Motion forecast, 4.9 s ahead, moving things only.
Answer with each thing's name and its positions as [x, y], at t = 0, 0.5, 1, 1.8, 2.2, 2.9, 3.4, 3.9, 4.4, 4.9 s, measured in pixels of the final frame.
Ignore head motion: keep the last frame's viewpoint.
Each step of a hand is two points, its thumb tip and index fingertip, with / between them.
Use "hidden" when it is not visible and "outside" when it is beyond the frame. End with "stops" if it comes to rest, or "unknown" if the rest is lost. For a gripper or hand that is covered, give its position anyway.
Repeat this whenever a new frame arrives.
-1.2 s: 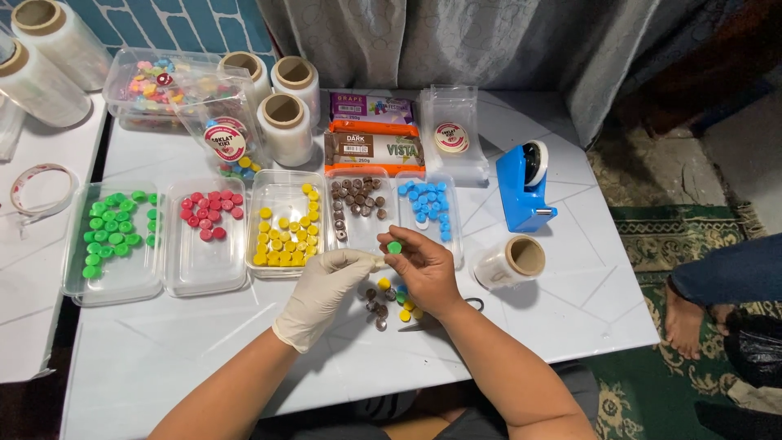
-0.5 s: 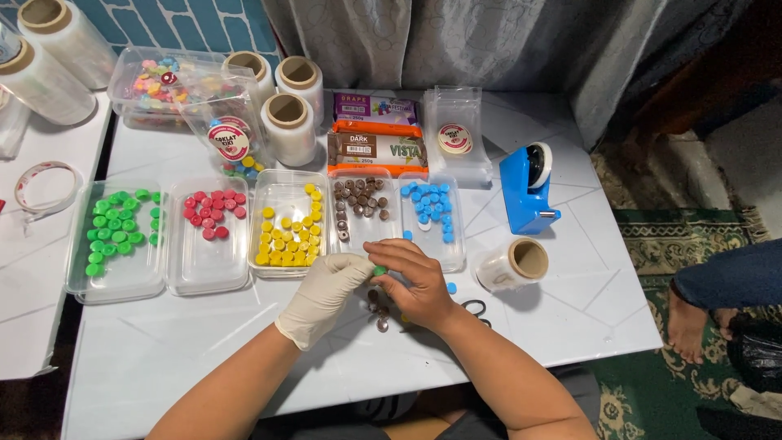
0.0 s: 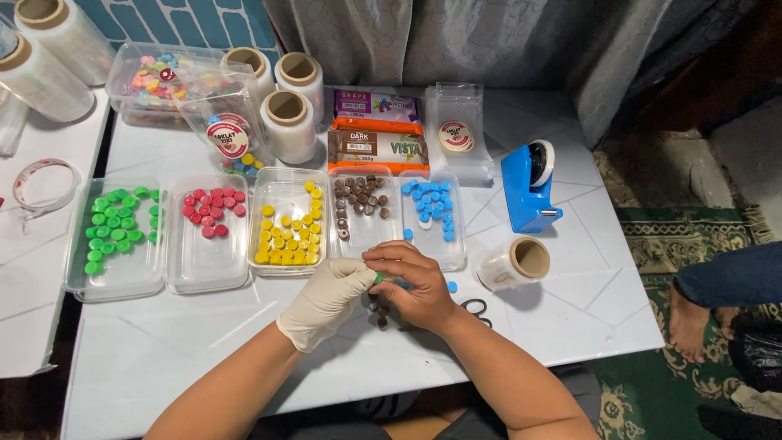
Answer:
green round candy: [379, 277] [379, 276] [430, 244] [418, 294] [420, 296] [420, 296] hidden hidden hidden hidden
roll of clear plastic wrap: [514, 263] [514, 263] [514, 263] [514, 263] [514, 263] [512, 240] [505, 243] [509, 242] [508, 243] [513, 247]
left hand: [378, 266]/[376, 282] [374, 265]/[377, 279] [336, 240]/[365, 258] [348, 252]/[367, 260] [356, 251]/[370, 262] [400, 295]/[395, 283] [471, 272]/[461, 252] [495, 250]/[483, 248] [484, 248]/[473, 251] [465, 273]/[455, 274]
right hand: [369, 285]/[367, 264] [370, 282]/[368, 262] [416, 248]/[431, 243] [420, 299]/[417, 286] [545, 291]/[556, 282] [495, 262]/[537, 212] [490, 266]/[535, 221] [492, 266]/[535, 222] [490, 266]/[534, 223] [481, 271]/[546, 219]

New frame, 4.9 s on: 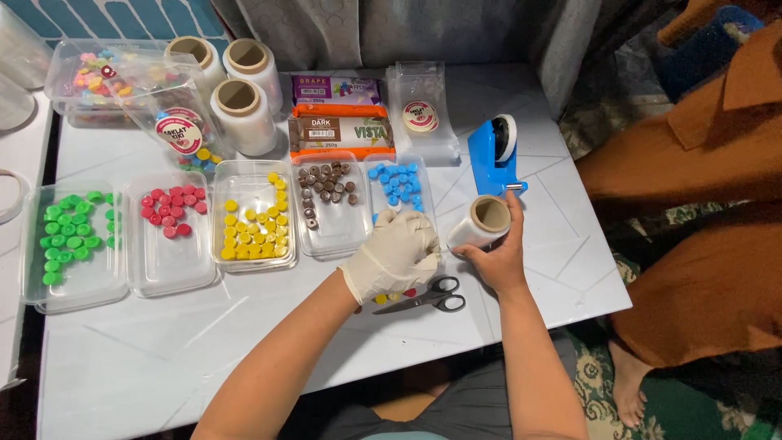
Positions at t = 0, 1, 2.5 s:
roll of clear plastic wrap: [480, 224] [463, 228] [468, 233]
left hand: [435, 254]/[425, 255] [421, 278]/[416, 248] [420, 256]/[414, 257]
right hand: [452, 250]/[512, 194] [439, 255]/[443, 256] [472, 307]/[439, 294]

